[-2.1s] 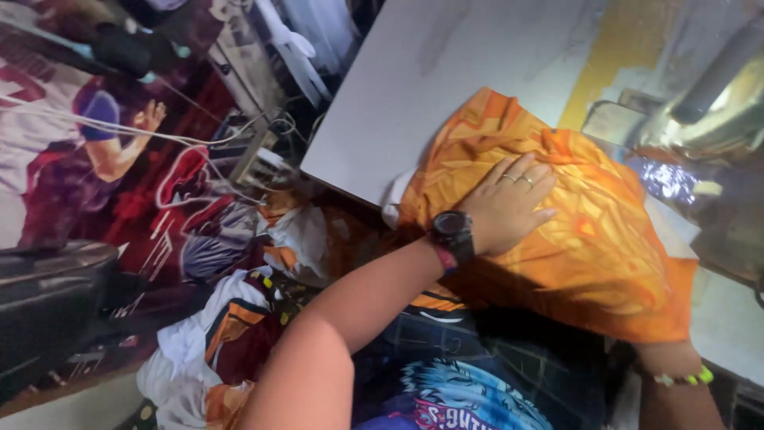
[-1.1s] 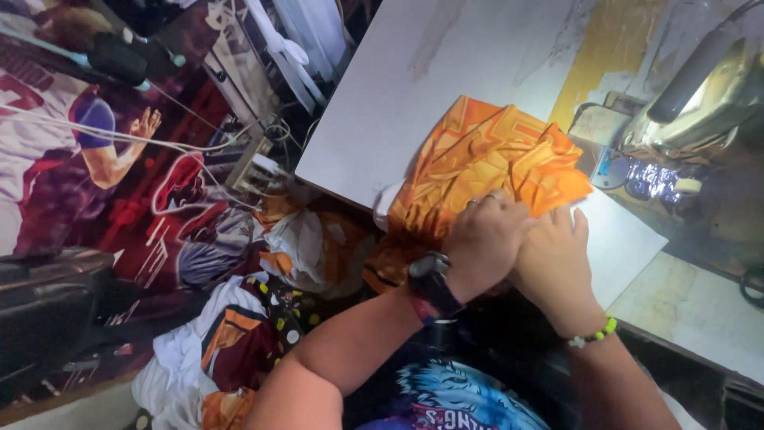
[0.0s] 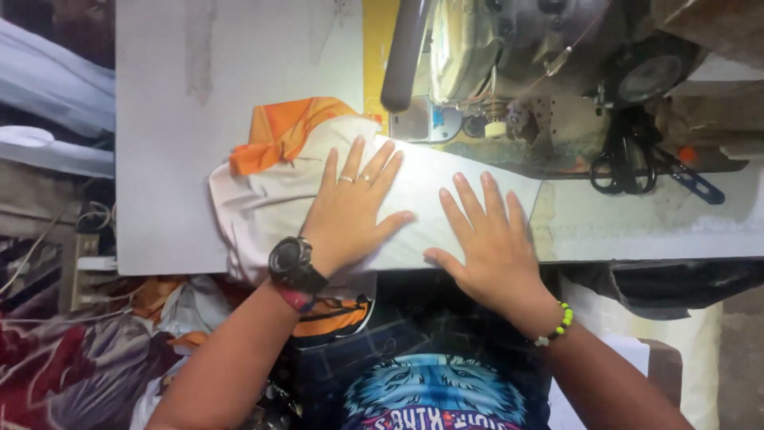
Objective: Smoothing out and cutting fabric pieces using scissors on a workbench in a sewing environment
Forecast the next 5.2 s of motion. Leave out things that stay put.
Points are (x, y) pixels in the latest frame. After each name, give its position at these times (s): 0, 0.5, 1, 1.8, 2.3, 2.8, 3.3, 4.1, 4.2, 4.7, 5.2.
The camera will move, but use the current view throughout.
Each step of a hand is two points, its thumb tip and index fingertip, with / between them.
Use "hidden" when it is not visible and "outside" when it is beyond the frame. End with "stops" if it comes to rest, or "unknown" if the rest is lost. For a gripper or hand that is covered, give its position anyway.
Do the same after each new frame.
orange and white fabric garment: (364, 197) (381, 178) (375, 187) (378, 185) (384, 180) (370, 184) (383, 177) (362, 166) (362, 165) (361, 151) (343, 148)
left hand: (409, 204)/(394, 146) (426, 178)/(416, 124) (445, 172)/(433, 109) (438, 175)/(426, 103) (430, 169)/(418, 96) (298, 174)/(259, 135) (309, 205)/(277, 190) (395, 210)/(363, 145) (402, 222)/(373, 152) (399, 216)/(373, 143) (378, 151)/(356, 78)
right hand: (426, 250)/(445, 191) (440, 222)/(462, 165) (539, 188)/(558, 150) (647, 180)/(738, 148) (539, 285)/(531, 284) (414, 306)/(419, 275) (428, 296)/(439, 311) (438, 287)/(443, 264) (438, 289)/(442, 266) (431, 276)/(437, 254) (416, 224)/(419, 189)

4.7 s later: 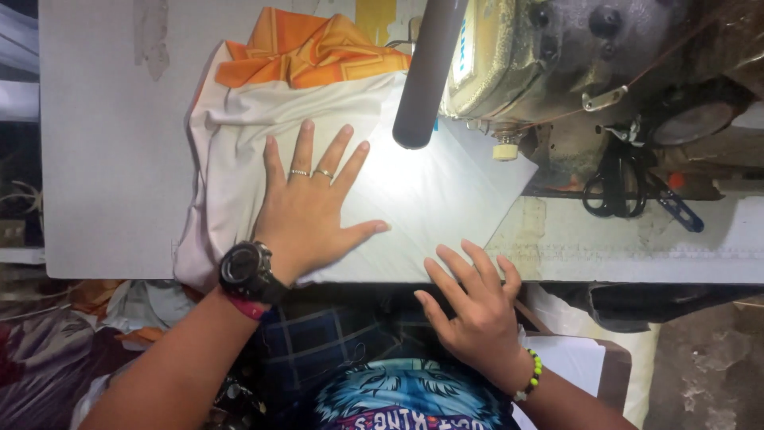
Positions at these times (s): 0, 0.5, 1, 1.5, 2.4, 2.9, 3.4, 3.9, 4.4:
orange and white fabric garment: (352, 149) (332, 144) (306, 155) (300, 141) (289, 120) (292, 108) (302, 144) (299, 146) (318, 153)
left hand: (389, 224)/(365, 142) (372, 152)/(351, 65) (352, 147)/(348, 111) (399, 248)/(420, 182) (416, 187)/(411, 119) (382, 215)/(409, 146) (427, 168)/(392, 101) (442, 146)/(366, 88) (316, 263)/(309, 225)
right hand: (420, 291)/(428, 267) (407, 235)/(413, 196) (409, 228)/(418, 181) (403, 268)/(409, 236) (424, 206)/(428, 168) (406, 248)/(414, 215) (454, 171)/(455, 141) (482, 217)/(482, 193) (369, 235)/(374, 229)

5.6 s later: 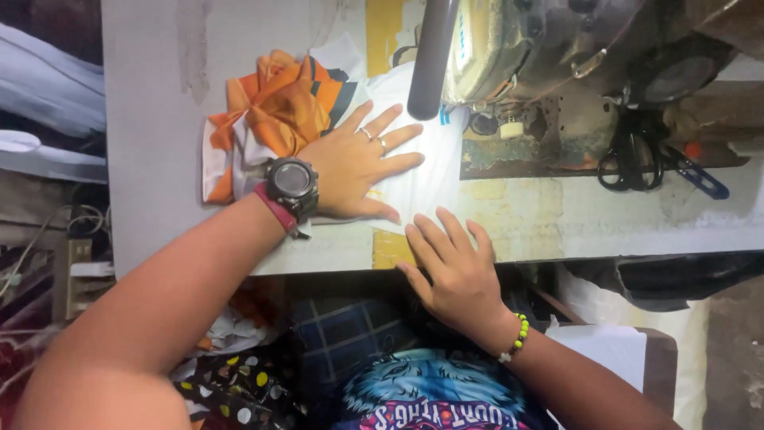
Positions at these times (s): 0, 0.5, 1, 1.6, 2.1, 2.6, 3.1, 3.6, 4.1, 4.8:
orange and white fabric garment: (334, 143) (330, 132) (340, 158) (345, 167) (353, 148) (332, 135) (348, 175) (358, 186) (354, 185) (353, 160)
left hand: (399, 222)/(423, 156) (415, 188)/(414, 123) (439, 152)/(401, 100) (462, 168)/(439, 153) (243, 119)/(199, 81) (366, 198)/(358, 182) (422, 253)/(420, 248) (450, 190)/(451, 149) (432, 191)/(438, 161) (430, 148)/(431, 118)
right hand: (397, 265)/(406, 228) (418, 221)/(423, 193) (453, 173)/(453, 145) (462, 157)/(449, 141) (453, 153)/(446, 149) (445, 145)/(444, 138) (438, 171)/(432, 163) (444, 236)/(432, 225) (438, 237)/(426, 228) (448, 186)/(438, 180)

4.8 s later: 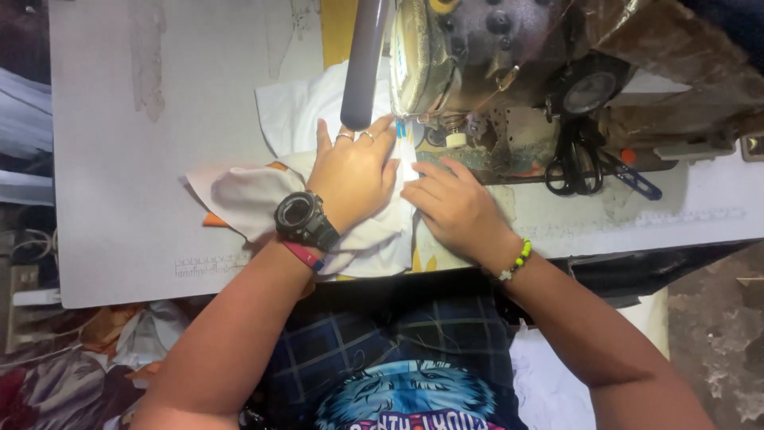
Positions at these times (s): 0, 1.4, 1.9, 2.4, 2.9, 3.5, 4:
orange and white fabric garment: (316, 173) (315, 159) (332, 165) (319, 175) (314, 161) (295, 123) (280, 95)
left hand: (391, 160)/(392, 131) (411, 209)/(409, 180) (380, 215)/(385, 177) (407, 224)/(408, 188) (406, 229)/(406, 198) (392, 168)/(391, 138) (385, 139)/(386, 118)
right hand: (410, 196)/(400, 190) (409, 254)/(399, 244) (414, 251)/(403, 246) (408, 262)/(400, 253) (411, 278)/(406, 258) (406, 211)/(403, 196) (407, 180)/(404, 166)

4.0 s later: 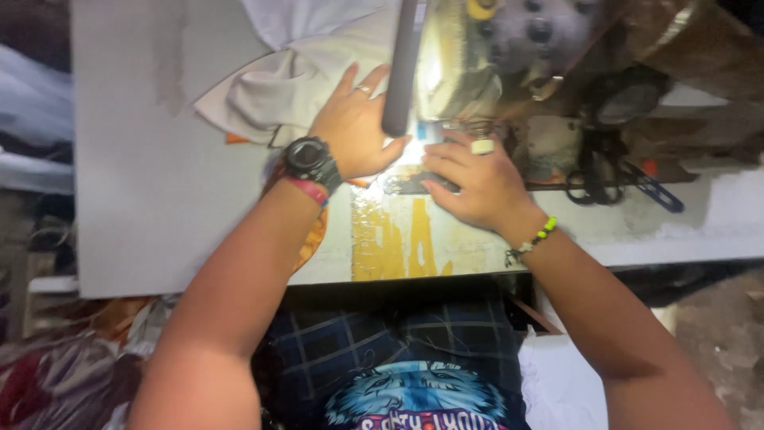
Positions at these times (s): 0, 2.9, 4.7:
orange and white fabric garment: (304, 90) (180, 191) (168, 180)
left hand: (406, 138)/(407, 116) (289, 197)/(256, 175) (260, 116)/(199, 83)

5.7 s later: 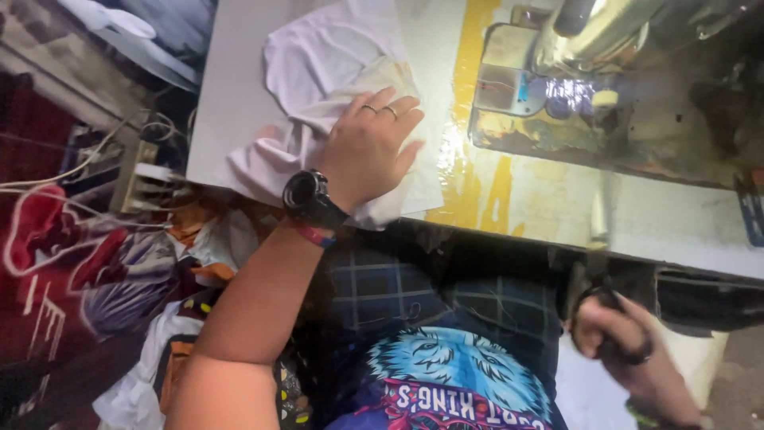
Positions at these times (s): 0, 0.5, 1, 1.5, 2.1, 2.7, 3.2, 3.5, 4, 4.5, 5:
orange and white fabric garment: (340, 119) (329, 127) (326, 126) (324, 119) (342, 126) (340, 121) (340, 118) stops
large black scissors: (599, 272) (474, 277) (456, 263) (446, 231) (457, 248) (457, 220) (453, 214) (453, 202) (447, 176) (439, 150) (435, 132)
left hand: (422, 144)/(422, 117) (424, 164)/(415, 106) (419, 161)/(415, 107) (418, 160)/(417, 108) (403, 119)/(397, 73) (407, 115)/(401, 62) (407, 115)/(399, 56) (408, 114)/(399, 56) (407, 115)/(393, 58) (404, 124)/(386, 39) (406, 121)/(379, 24)
right hand: (584, 310)/(597, 348) (475, 331)/(482, 334) (448, 312)/(460, 320) (440, 283)/(457, 292) (452, 308)/(466, 318) (456, 270)/(466, 274) (456, 269)/(467, 276) (450, 251)/(462, 259) (452, 227)/(463, 235) (440, 196)/(462, 213) (430, 174)/(458, 189)

